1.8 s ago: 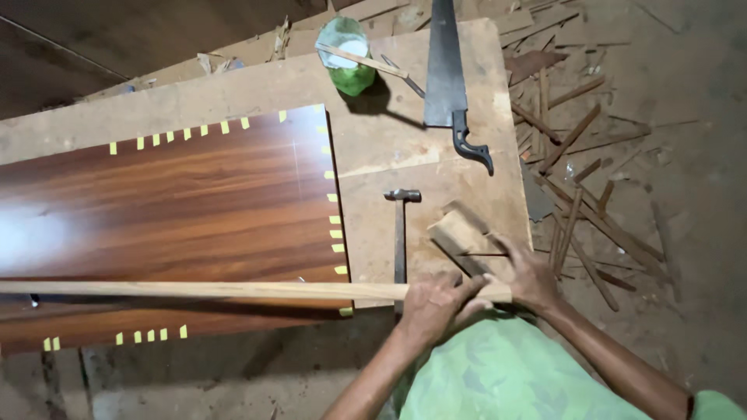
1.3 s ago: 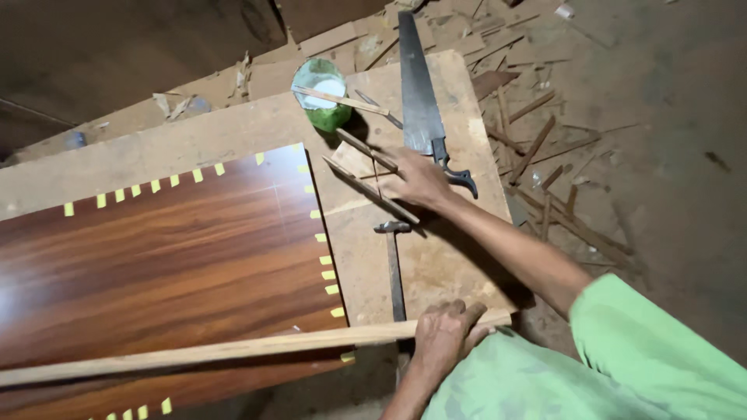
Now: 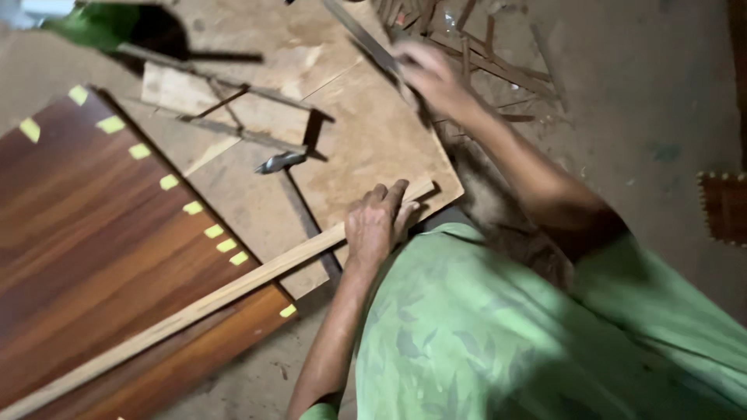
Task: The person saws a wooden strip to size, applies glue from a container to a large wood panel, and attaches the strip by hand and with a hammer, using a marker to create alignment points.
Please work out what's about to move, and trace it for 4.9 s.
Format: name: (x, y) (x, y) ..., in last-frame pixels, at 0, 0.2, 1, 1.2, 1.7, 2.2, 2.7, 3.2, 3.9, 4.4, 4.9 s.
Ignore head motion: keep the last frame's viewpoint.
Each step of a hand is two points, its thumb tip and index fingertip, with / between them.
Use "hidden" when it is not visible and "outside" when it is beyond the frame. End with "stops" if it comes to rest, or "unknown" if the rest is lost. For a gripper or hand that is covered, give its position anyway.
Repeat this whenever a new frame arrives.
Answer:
long pale wooden strip: (222, 297) (257, 276) (273, 261) (268, 262) (276, 259) (271, 263) (274, 261) (281, 256) (273, 260) (280, 256) (281, 254)
flat metal file: (368, 42) (421, 65) (432, 182) (434, 189) (439, 190) (439, 185) (437, 185) (441, 196) (439, 189) (438, 187) (436, 183)
left hand: (415, 206)/(403, 184) (426, 189)/(420, 166) (430, 180)/(429, 150) (430, 183)/(424, 154) (430, 188)/(427, 166) stops
right hand: (385, 61)/(376, 47) (451, 98)/(441, 76) (449, 202)/(443, 175) (452, 206)/(444, 176) (453, 205)/(445, 176) (452, 197)/(442, 170) stops

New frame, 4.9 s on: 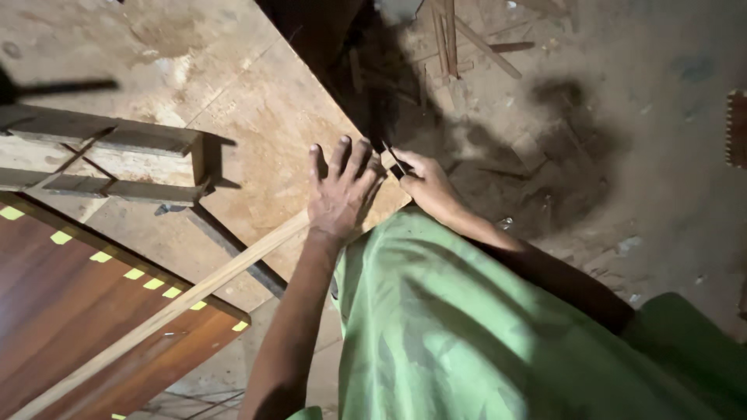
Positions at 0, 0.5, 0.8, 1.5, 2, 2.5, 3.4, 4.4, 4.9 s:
flat metal file: (396, 159) (405, 172) (405, 170) (401, 159) (401, 157) (390, 140) (388, 138) (393, 146) (393, 146)

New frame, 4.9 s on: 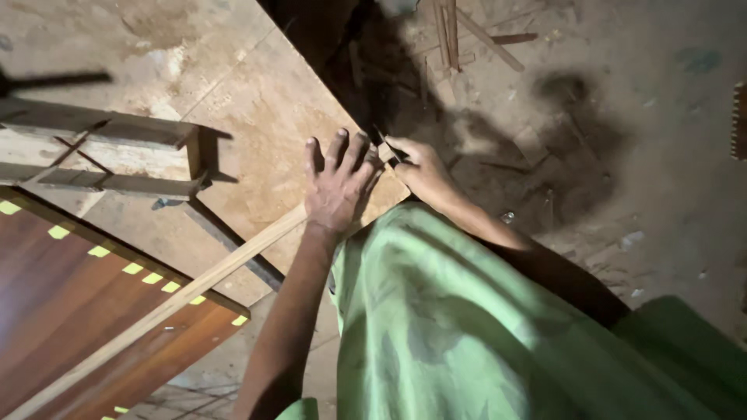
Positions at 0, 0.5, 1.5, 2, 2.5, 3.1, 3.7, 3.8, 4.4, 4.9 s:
flat metal file: (388, 144) (402, 161) (398, 159) (390, 148) (392, 152) (398, 158) (402, 164) (391, 147) stops

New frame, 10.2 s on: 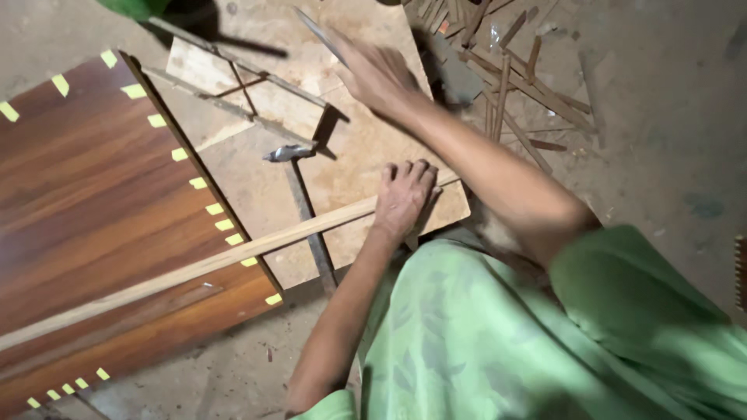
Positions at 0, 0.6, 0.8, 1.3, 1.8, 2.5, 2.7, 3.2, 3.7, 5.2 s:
long pale wooden strip: (233, 255) (259, 264) (255, 277) (230, 311) (206, 346) (367, 221) outside (231, 397) (255, 341) (128, 295)
flat metal file: (327, 42) (305, 46) stops
left hand: (437, 192)/(433, 170) (421, 205)/(430, 189) (421, 214)/(428, 201) (431, 236)/(436, 221) (263, 307)/(262, 305) (319, 341)/(295, 321) outside outside (204, 359)/(200, 364) (101, 322)/(66, 310)
right hand: (337, 72)/(327, 20) (481, 166)/(474, 149) (458, 176)/(453, 176) (477, 206)/(465, 193) (522, 212)/(516, 205) (611, 316)/(599, 269) (455, 388)/(442, 350) (356, 358)/(341, 345) (272, 249)/(249, 202) (179, 275)/(159, 262)

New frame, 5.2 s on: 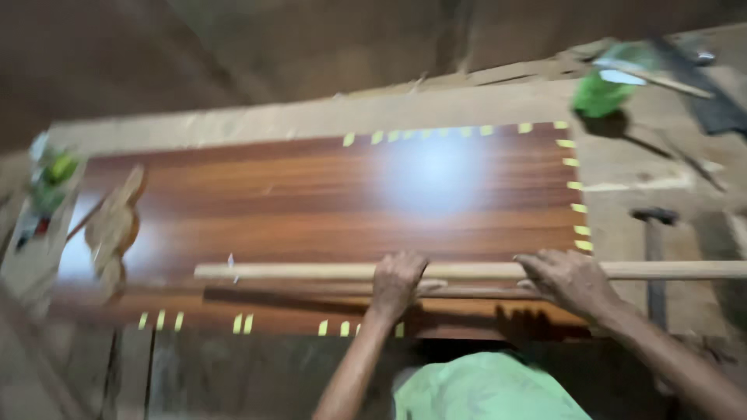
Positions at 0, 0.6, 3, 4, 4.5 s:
long pale wooden strip: (479, 271) (396, 210) (289, 184) (460, 182) (464, 180)
left hand: (441, 284)/(420, 263) (274, 222)/(261, 201) (211, 193)/(194, 181) unknown
right hand: (532, 272)/(522, 255) (458, 224)/(457, 202) (401, 195)/(393, 182) (376, 200)/(378, 187) (375, 198)/(378, 186)

